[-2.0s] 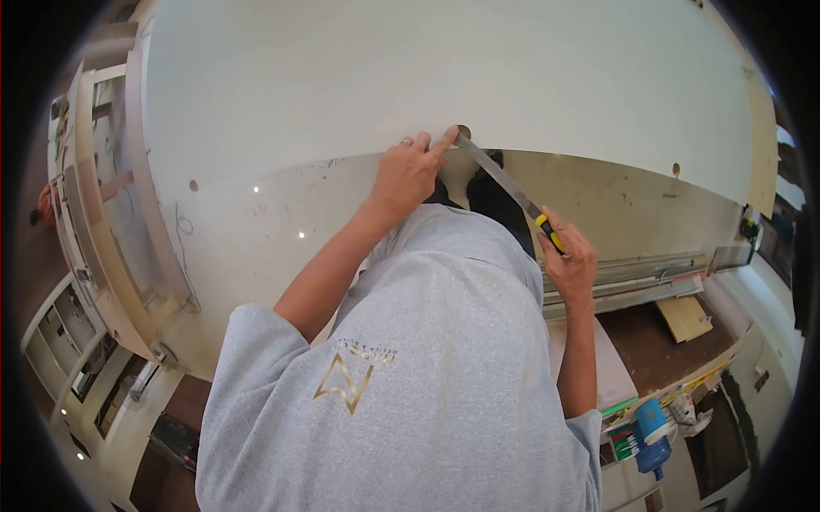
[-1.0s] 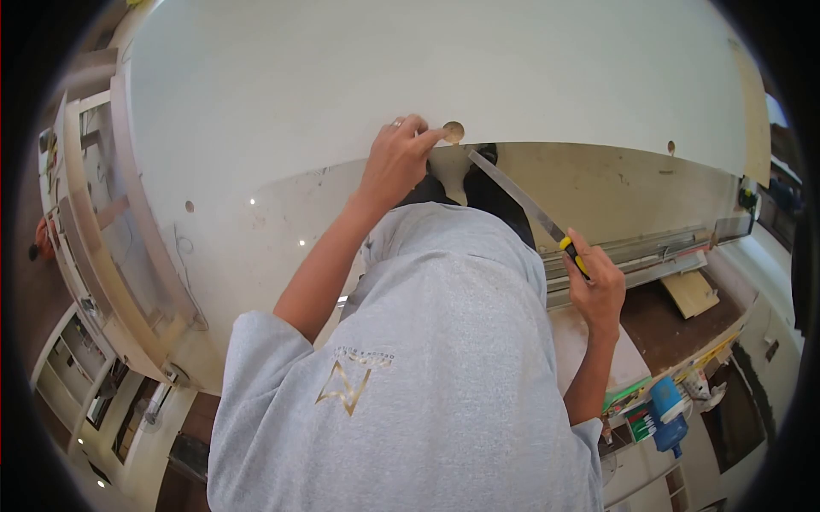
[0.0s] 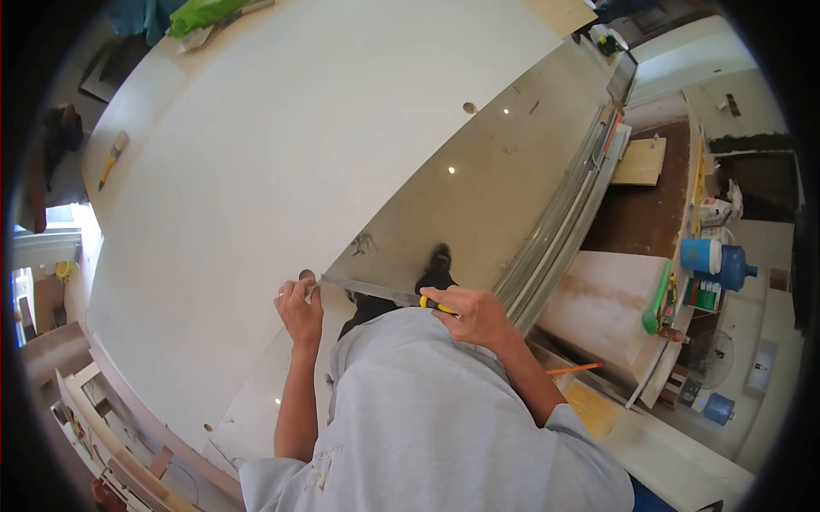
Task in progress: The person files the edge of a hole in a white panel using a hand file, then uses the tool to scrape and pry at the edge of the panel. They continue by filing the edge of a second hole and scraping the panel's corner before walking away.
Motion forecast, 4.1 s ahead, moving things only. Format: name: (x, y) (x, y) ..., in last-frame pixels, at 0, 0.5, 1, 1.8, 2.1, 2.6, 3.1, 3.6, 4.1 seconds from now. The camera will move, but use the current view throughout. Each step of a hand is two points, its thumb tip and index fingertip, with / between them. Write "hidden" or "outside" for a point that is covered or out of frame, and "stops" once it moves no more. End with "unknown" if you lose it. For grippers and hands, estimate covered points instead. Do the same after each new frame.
metal hand file with yellow and black handle: (392, 296) (517, 234) (605, 216) (619, 89) (616, 69) (636, 76) (640, 75) (637, 62) (630, 64)
left hand: (317, 290)/(312, 284) (306, 301)/(303, 285) (360, 157)/(330, 148) (482, 64)/(464, 50) (533, 79)/(518, 63) (568, 92)/(563, 97) (535, 117)/(524, 114) (554, 88)/(543, 90) (555, 71)/(544, 73)
right hand: (437, 316)/(426, 292) (537, 266)/(537, 248) (604, 226)/(604, 217) (623, 107)/(623, 106) (623, 87)/(622, 85) (643, 92)/(641, 89) (644, 84)/(641, 85) (639, 70)/(637, 72) (629, 67)/(626, 70)

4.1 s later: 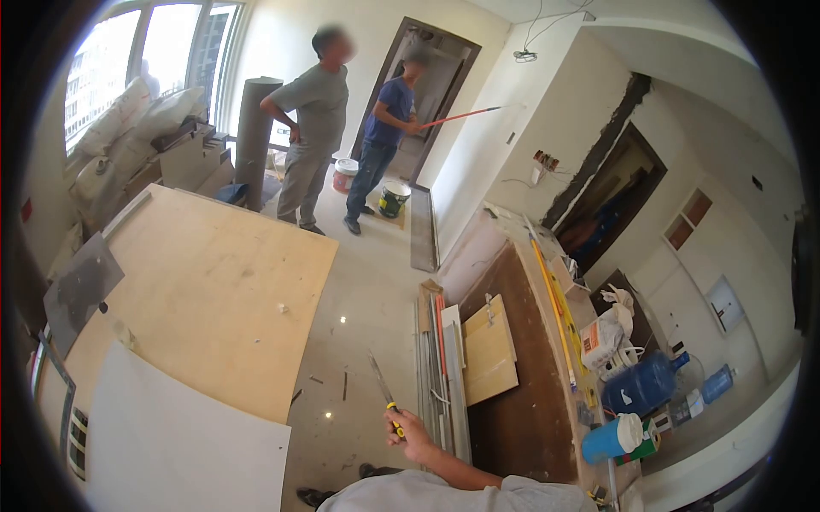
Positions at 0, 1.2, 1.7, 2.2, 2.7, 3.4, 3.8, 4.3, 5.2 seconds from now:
metal hand file with yellow and black handle: (388, 399) (420, 375) (424, 365) (427, 395) (411, 402) (333, 456) (329, 447) (318, 446) (309, 447)
left hand: (309, 467)/(302, 467) (336, 440)/(326, 444) (344, 440)/(335, 445) (352, 486)/(345, 492) (394, 437)/(378, 423) (334, 452)/(326, 458) (331, 442)/(319, 449) (323, 441)/(312, 448) (316, 436)/(310, 448)
right hand: (389, 412)/(387, 417) (424, 371)/(412, 379) (422, 364)/(409, 378) (424, 410)/(417, 400) (410, 414)/(409, 398) (360, 458)/(345, 445) (351, 452)/(343, 441) (330, 451)/(328, 444) (325, 454)/(304, 445)

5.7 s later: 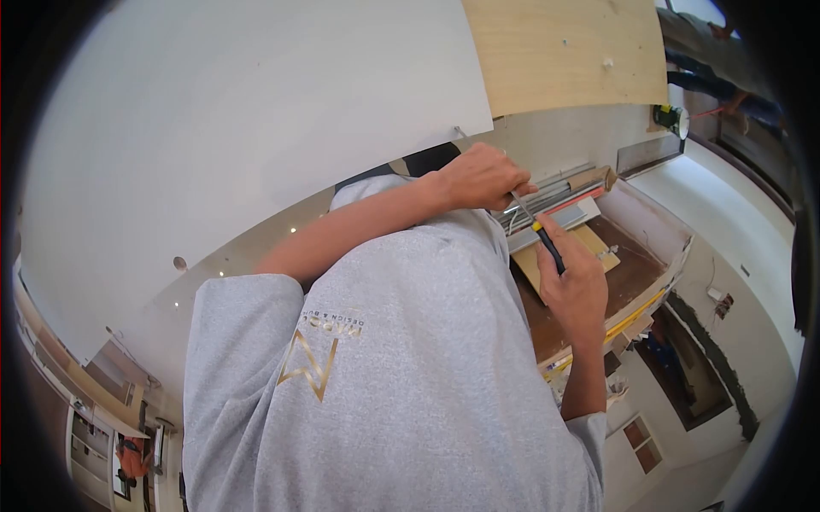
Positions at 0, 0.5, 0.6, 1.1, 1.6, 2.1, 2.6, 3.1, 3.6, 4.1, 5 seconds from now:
metal hand file with yellow and black handle: (519, 202) (523, 200) (523, 199) (524, 196) (529, 190) (535, 178) (534, 166) (538, 168) (537, 160) (526, 184) (491, 199)
left hand: (525, 192)/(503, 189) (528, 190)/(508, 188) (527, 189)/(508, 188) (529, 184)/(508, 181) (524, 185)/(525, 183) (528, 172)/(522, 173) (541, 163)/(517, 168) (542, 162)/(530, 165) (545, 160)/(515, 164) (543, 180)/(509, 174) (509, 187)/(482, 184)
right hand: (543, 248)/(542, 213) (547, 246)/(546, 210) (547, 247)/(545, 210) (548, 243)/(546, 205) (567, 237)/(553, 199) (581, 223)/(559, 184) (580, 207)/(560, 173) (588, 211)/(562, 171) (581, 199)/(567, 163) (560, 242)/(548, 201) (505, 267)/(499, 222)

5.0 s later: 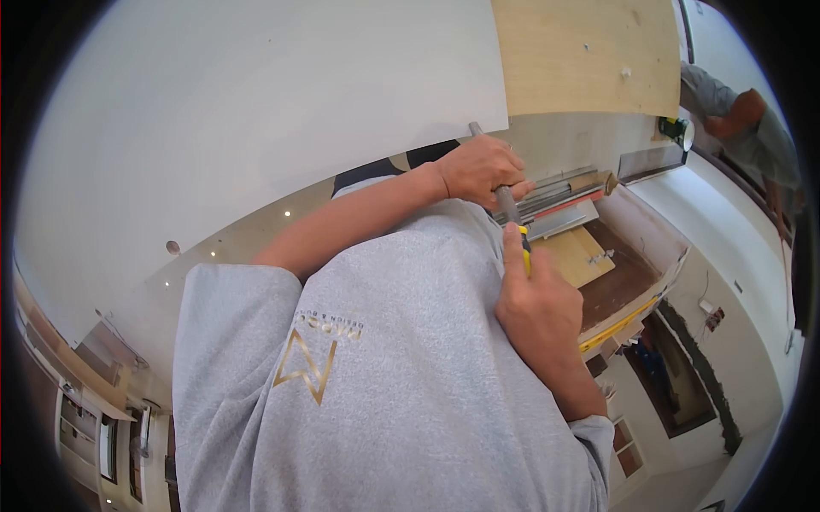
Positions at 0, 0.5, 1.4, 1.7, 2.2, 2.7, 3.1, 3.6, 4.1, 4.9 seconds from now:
metal hand file with yellow and black handle: (506, 201) (509, 202) (595, 170) (572, 125) (584, 139) (573, 141) (561, 153) (559, 154) (550, 149) (569, 147)
left hand: (523, 189)/(496, 184) (526, 189)/(498, 183) (460, 127)/(465, 118) (462, 134)/(469, 128) (522, 145)/(520, 117) (572, 144)/(559, 140) (566, 159)/(549, 159) (563, 156)/(546, 157) (562, 150)/(542, 150) (575, 135)/(555, 146)
right hand: (517, 272)/(515, 226) (519, 270)/(517, 228) (626, 224)/(621, 204) (609, 176)/(601, 151) (628, 171)/(612, 152) (626, 166)/(607, 141) (616, 182)/(592, 160) (618, 183)/(586, 163) (611, 173)/(576, 158) (628, 179)/(608, 157)

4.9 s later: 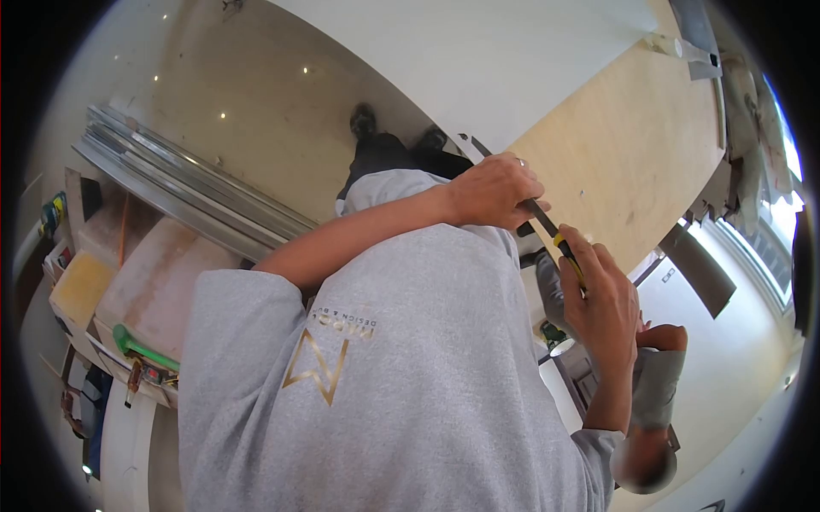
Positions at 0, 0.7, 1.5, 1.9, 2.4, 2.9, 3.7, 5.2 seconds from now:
left hand: (540, 211)/(518, 205) (528, 206)/(511, 202) (522, 210)/(514, 202) (523, 203)/(504, 197) (526, 209)/(516, 203) (524, 201)/(512, 196) (535, 205)/(516, 196) (554, 211)/(514, 199)
right hand: (570, 266)/(568, 233) (561, 265)/(554, 226) (561, 253)/(565, 238) (562, 248)/(563, 241) (566, 253)/(571, 235) (565, 242)/(572, 226) (577, 249)/(583, 231) (579, 252)/(586, 231)

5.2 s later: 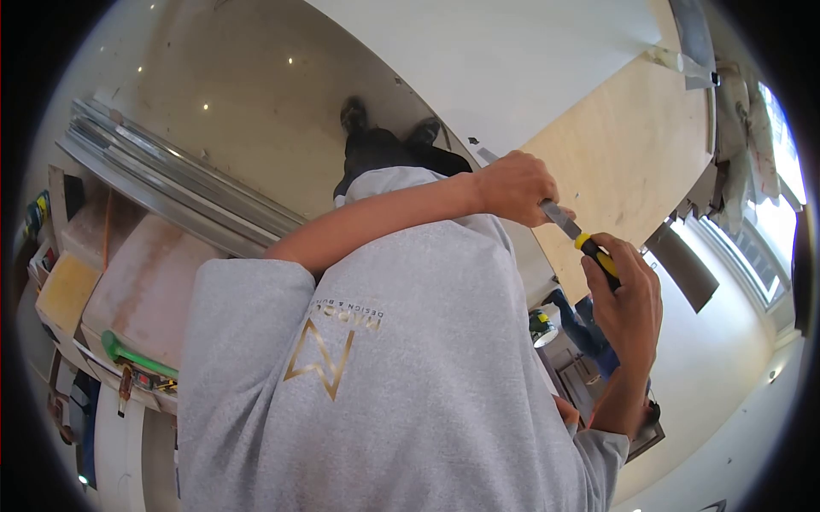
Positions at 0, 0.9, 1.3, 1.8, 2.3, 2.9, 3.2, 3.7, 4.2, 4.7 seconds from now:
metal hand file with yellow and black handle: (555, 214) (541, 205) (536, 202) (543, 202) (537, 200) (536, 201) (547, 204) (542, 209) (541, 205) (549, 211)
left hand: (562, 218)/(524, 204) (555, 207)/(514, 201) (553, 197)/(512, 193) (558, 196)/(527, 195) (550, 192)/(530, 195) (545, 193)/(528, 194) (557, 206)/(535, 203) (553, 210)/(530, 206) (554, 200)/(524, 201) (561, 210)/(534, 210)
right hand: (589, 260)/(596, 240) (571, 250)/(578, 232) (566, 250)/(573, 234) (574, 241)/(580, 233) (564, 240)/(574, 231) (562, 243)/(571, 238) (581, 248)/(584, 235) (571, 252)/(577, 233) (568, 243)/(572, 227) (578, 250)/(574, 224)

